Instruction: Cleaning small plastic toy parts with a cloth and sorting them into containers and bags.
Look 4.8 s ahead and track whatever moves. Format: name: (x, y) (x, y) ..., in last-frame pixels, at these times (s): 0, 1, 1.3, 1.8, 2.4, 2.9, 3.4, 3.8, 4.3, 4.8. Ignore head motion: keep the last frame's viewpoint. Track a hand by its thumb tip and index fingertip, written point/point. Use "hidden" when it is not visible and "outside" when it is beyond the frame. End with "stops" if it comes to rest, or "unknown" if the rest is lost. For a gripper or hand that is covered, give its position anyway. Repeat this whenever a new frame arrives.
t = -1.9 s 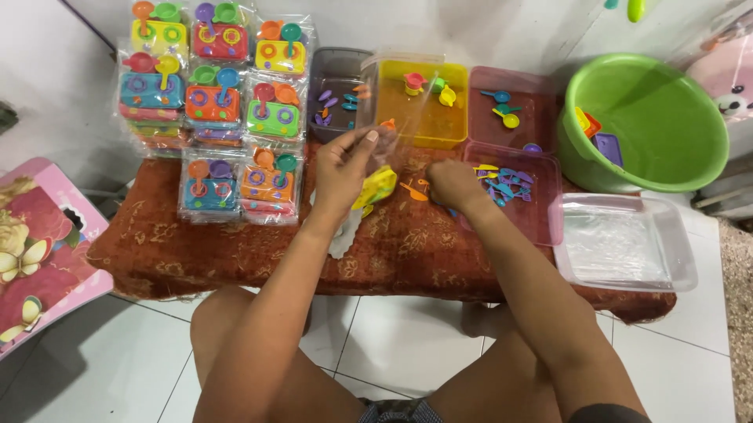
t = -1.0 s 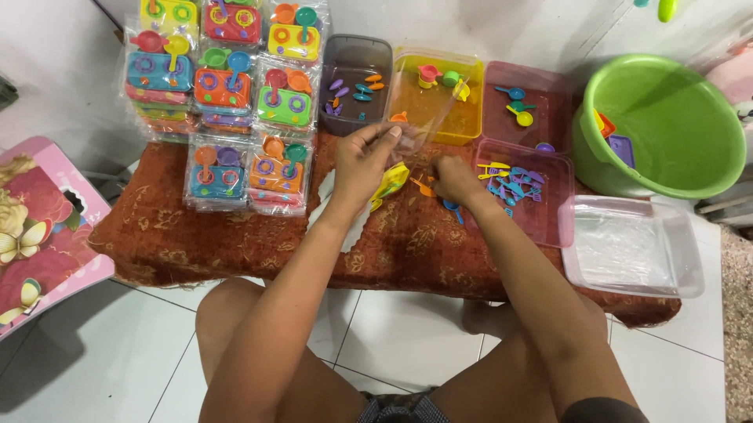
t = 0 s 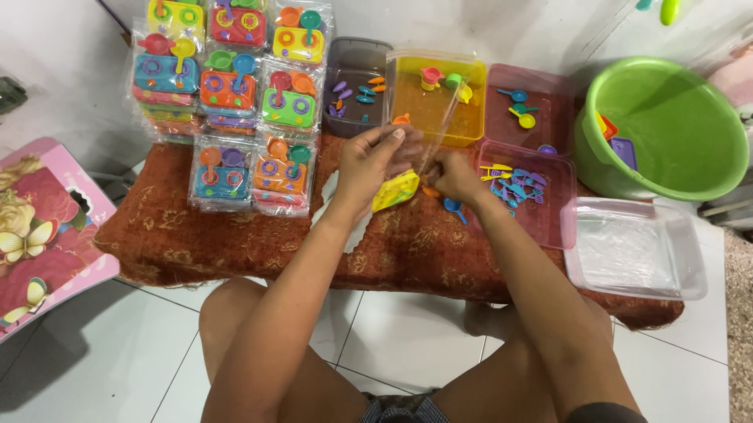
clear plastic bag: (418, 129) (448, 161) (454, 166) (457, 172) (440, 170) (429, 165) (424, 159) (422, 160) (443, 158) (450, 164)
yellow toy stove: (395, 190) (419, 217) (426, 220) (430, 220) (420, 217) (414, 214) (411, 213) (409, 213) (420, 214) (426, 213)
pair of orange toy utensils: (432, 173) (520, 138) (518, 124) (479, 143) (448, 161) (431, 153) (426, 152) (421, 151) (441, 156) (449, 162)
orange toy knife: (429, 192) (429, 192) (429, 192) (429, 192) (429, 192) (429, 192) (443, 167) (455, 143) (514, 139) (489, 128)
left hand: (404, 134)/(410, 128) (435, 167)/(441, 162) (445, 180)/(446, 170) (448, 178)/(455, 169) (428, 160)/(436, 156) (427, 168)/(421, 157) (424, 165)/(419, 155) (421, 167)/(417, 157) (440, 170)/(435, 157) (444, 178)/(438, 161)
right hand: (434, 180)/(426, 176) (517, 136)/(535, 118) (524, 118)/(542, 110) (473, 134)/(489, 120) (457, 144)/(465, 137) (469, 150)/(465, 148) (444, 184)/(442, 164) (459, 154)/(451, 141) (520, 128)/(543, 121) (500, 130)/(510, 130)

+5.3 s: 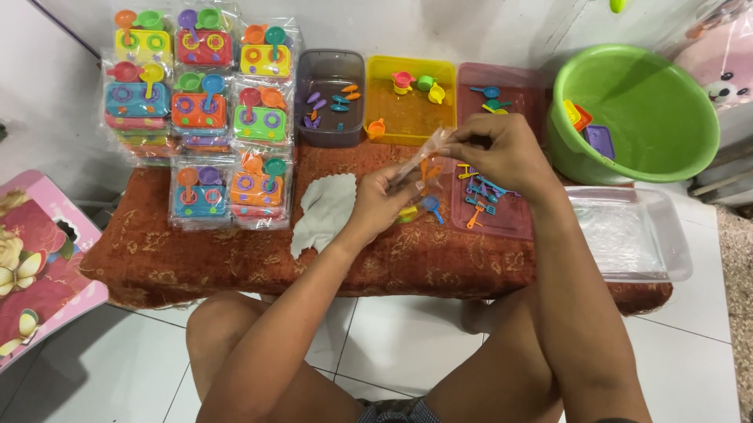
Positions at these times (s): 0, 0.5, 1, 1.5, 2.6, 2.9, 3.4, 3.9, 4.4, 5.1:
clear plastic bag: (420, 170) (422, 171) (415, 163) (439, 157) (437, 149) (439, 143) (425, 138) (420, 132) (426, 121) (346, 101)
yellow toy stove: (406, 214) (408, 214) (399, 212) (421, 211) (420, 203) (422, 203) (420, 192) (418, 185) (418, 183) (372, 153)
pair of orange toy utensils: (428, 172) (424, 173) (416, 146) (440, 147) (423, 167) (425, 181) (418, 197) (414, 191) (415, 186) (375, 159)
orange toy knife: (433, 157) (425, 167) (416, 140) (449, 125) (433, 157) (429, 168) (433, 183) (429, 177) (427, 178) (380, 155)
left hand: (422, 188)/(419, 167) (425, 189)/(424, 170) (412, 171)/(402, 157) (421, 211)/(427, 188) (420, 197)/(421, 182) (425, 195)/(422, 191) (408, 192)/(418, 175) (399, 183)/(416, 163) (401, 174)/(414, 160) (354, 129)/(363, 123)
right hand: (446, 153)/(448, 147) (426, 157)/(430, 157) (413, 157)/(414, 145) (450, 133)/(451, 120) (426, 163)/(431, 138) (420, 169)/(422, 143) (435, 151)/(437, 133) (430, 158)/(435, 136) (425, 160)/(431, 139) (370, 215)/(363, 206)

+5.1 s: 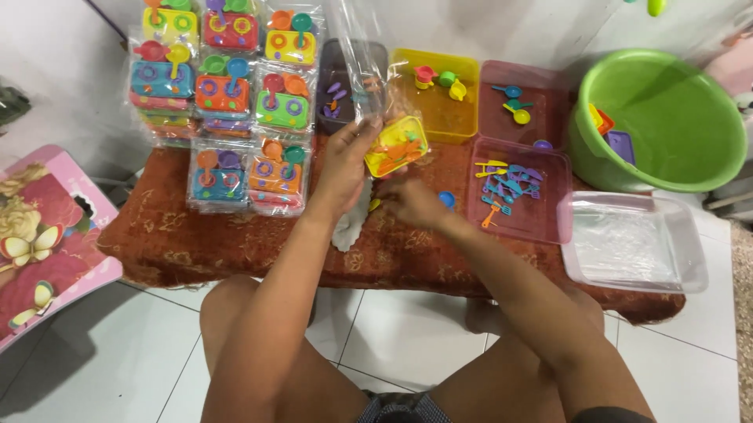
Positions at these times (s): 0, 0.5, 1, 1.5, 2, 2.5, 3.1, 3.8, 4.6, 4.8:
clear plastic bag: (374, 92) (371, 86) (412, 103) (454, 148) (439, 167) (436, 161) (449, 177) (443, 168) (482, 148) (471, 137)
yellow toy stove: (397, 146) (391, 148) (399, 162) (429, 209) (430, 218) (411, 206) (425, 219) (431, 216) (443, 201) (444, 186)
pair of orange toy utensils: (399, 152) (388, 153) (399, 168) (427, 212) hidden hidden hidden hidden hidden hidden
pair of yellow toy bananas: (375, 204) (378, 199) (430, 177) (475, 153) (450, 186) (510, 124) (472, 155) (453, 160) (455, 197) (458, 179)
left hand: (380, 120)/(389, 115) (366, 117)/(381, 103) (386, 133)/(401, 118) (430, 184)/(433, 172) (430, 165)/(438, 144) (427, 162)/(433, 155) (452, 178)/(459, 167) (440, 160)/(448, 153) (424, 216)/(442, 201) (437, 198)/(449, 178)
right hand: (385, 208)/(379, 199) (383, 209)/(385, 201) (441, 172)/(439, 162) (481, 154)/(484, 144) (453, 176)/(453, 170) (518, 124)/(534, 106) (474, 152)/(478, 137) (469, 145)/(467, 110) (524, 110)/(500, 125) (483, 146)/(484, 118)

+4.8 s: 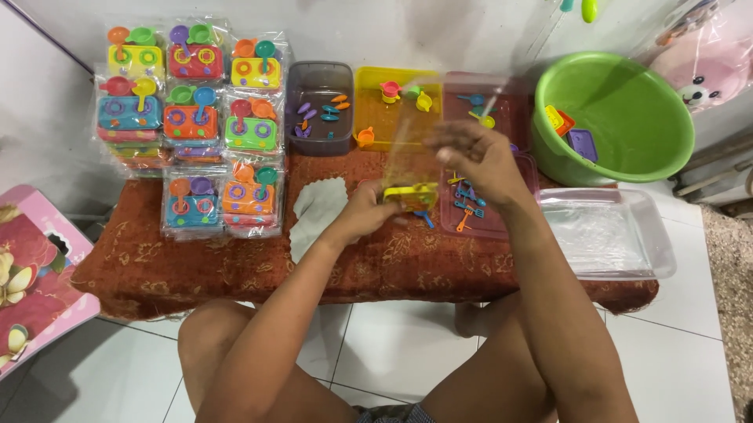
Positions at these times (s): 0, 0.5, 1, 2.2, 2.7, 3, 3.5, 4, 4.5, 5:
clear plastic bag: (429, 147) (422, 127) (411, 121) (396, 116) (418, 126) (407, 142) (350, 130) (355, 134) (400, 176) (423, 193)
yellow toy stove: (411, 195) (408, 189) (404, 182) (400, 176) (405, 184) (406, 203) (373, 196) (367, 206) (387, 239) (402, 256)
pair of yellow toy bananas: (421, 188) (417, 162) (411, 162) (406, 171) (414, 184) hidden hidden hidden hidden hidden
blue toy frying pan: (424, 215) (424, 215) (424, 215) (424, 215) (424, 215) (424, 215) (424, 215) (445, 163) (470, 105) (463, 136)
left hand: (405, 207)/(415, 188) (405, 185)/(411, 182) (399, 174)/(404, 168) (386, 163)/(397, 151) (409, 182)/(396, 156) (418, 209)/(383, 145) (341, 147)/(362, 145) (349, 142)/(372, 142) (399, 186)/(409, 186) (424, 212)/(434, 211)
right hand: (439, 155)/(438, 128) (424, 166)/(432, 165) (422, 157)/(434, 166) (417, 162)/(421, 153) (431, 146)/(436, 143) (398, 174)/(405, 169) (427, 182)/(429, 180) (416, 221)/(413, 213) (485, 118)/(481, 101) (447, 160)/(461, 129)

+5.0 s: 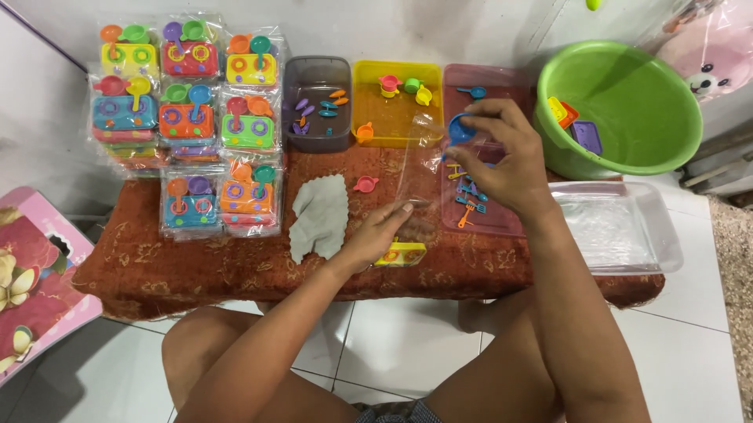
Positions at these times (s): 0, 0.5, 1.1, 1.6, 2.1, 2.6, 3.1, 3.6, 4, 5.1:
clear plastic bag: (421, 188) (424, 186) (419, 167) (413, 156) (404, 149) (333, 108) (322, 105) (405, 149) (431, 178) (427, 161)
yellow toy stove: (400, 253) (404, 250) (408, 242) (410, 224) (401, 215) (354, 186) (349, 182) (393, 221) (410, 239) (407, 227)
blue toy frying pan: (460, 130) (430, 194) (422, 175) (409, 198) (397, 189) (345, 154) (343, 155) (403, 201) (426, 229) (418, 214)
pink toy pot: (366, 184) (366, 184) (366, 184) (366, 184) (366, 184) (392, 165) (427, 139) (475, 103) (477, 117) (421, 193)
left hand: (422, 208)/(433, 206) (412, 207)/(424, 206) (419, 227)/(422, 199) (421, 228)/(423, 212) (400, 197)/(409, 191) (342, 143)/(355, 147) (353, 176)/(349, 148) (398, 214)/(406, 188) (415, 237)/(425, 216) (414, 216)/(412, 174)
right hand: (445, 154)/(460, 122) (448, 145)/(461, 116) (421, 161)/(425, 151) (422, 158)/(423, 151) (422, 154)/(416, 147) (367, 187)/(365, 166) (363, 197)/(367, 178) (486, 107)/(477, 103) (461, 136)/(472, 112) (449, 146)/(470, 103)

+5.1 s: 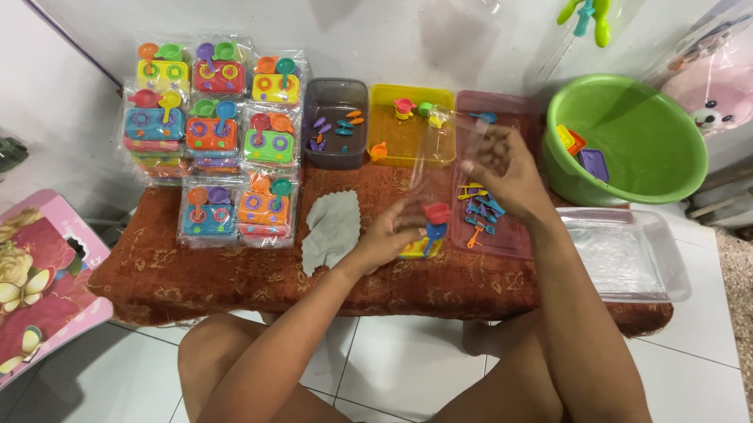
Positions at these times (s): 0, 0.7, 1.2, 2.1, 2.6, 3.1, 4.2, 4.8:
clear plastic bag: (442, 182) (424, 186) (420, 178) (432, 151) (444, 147) (444, 142) (435, 167) (437, 131)
yellow toy stove: (420, 246) (413, 238) (416, 236) (429, 224) (431, 222) (429, 217) (431, 207) (422, 193)
blue toy frying pan: (434, 233) (430, 222) (433, 219) (448, 196) (452, 201) (450, 198) (450, 195) (443, 188)
pink toy pot: (437, 213) (424, 205) (419, 199) (423, 198) (422, 193) (419, 192) (422, 189) (417, 182)
left hand: (428, 235)/(427, 195) (423, 227)/(423, 203) (423, 226)/(422, 200) (435, 225)/(428, 187) (430, 196)/(427, 177) (417, 194)/(420, 176) (413, 176)/(411, 165) (406, 178)/(406, 165)
right hand: (464, 168)/(484, 129) (431, 209)/(436, 194) (427, 206)/(431, 186) (430, 199)/(436, 164) (460, 170)/(465, 158) (457, 175)/(465, 173) (470, 170)/(485, 163) (459, 176)/(466, 163)

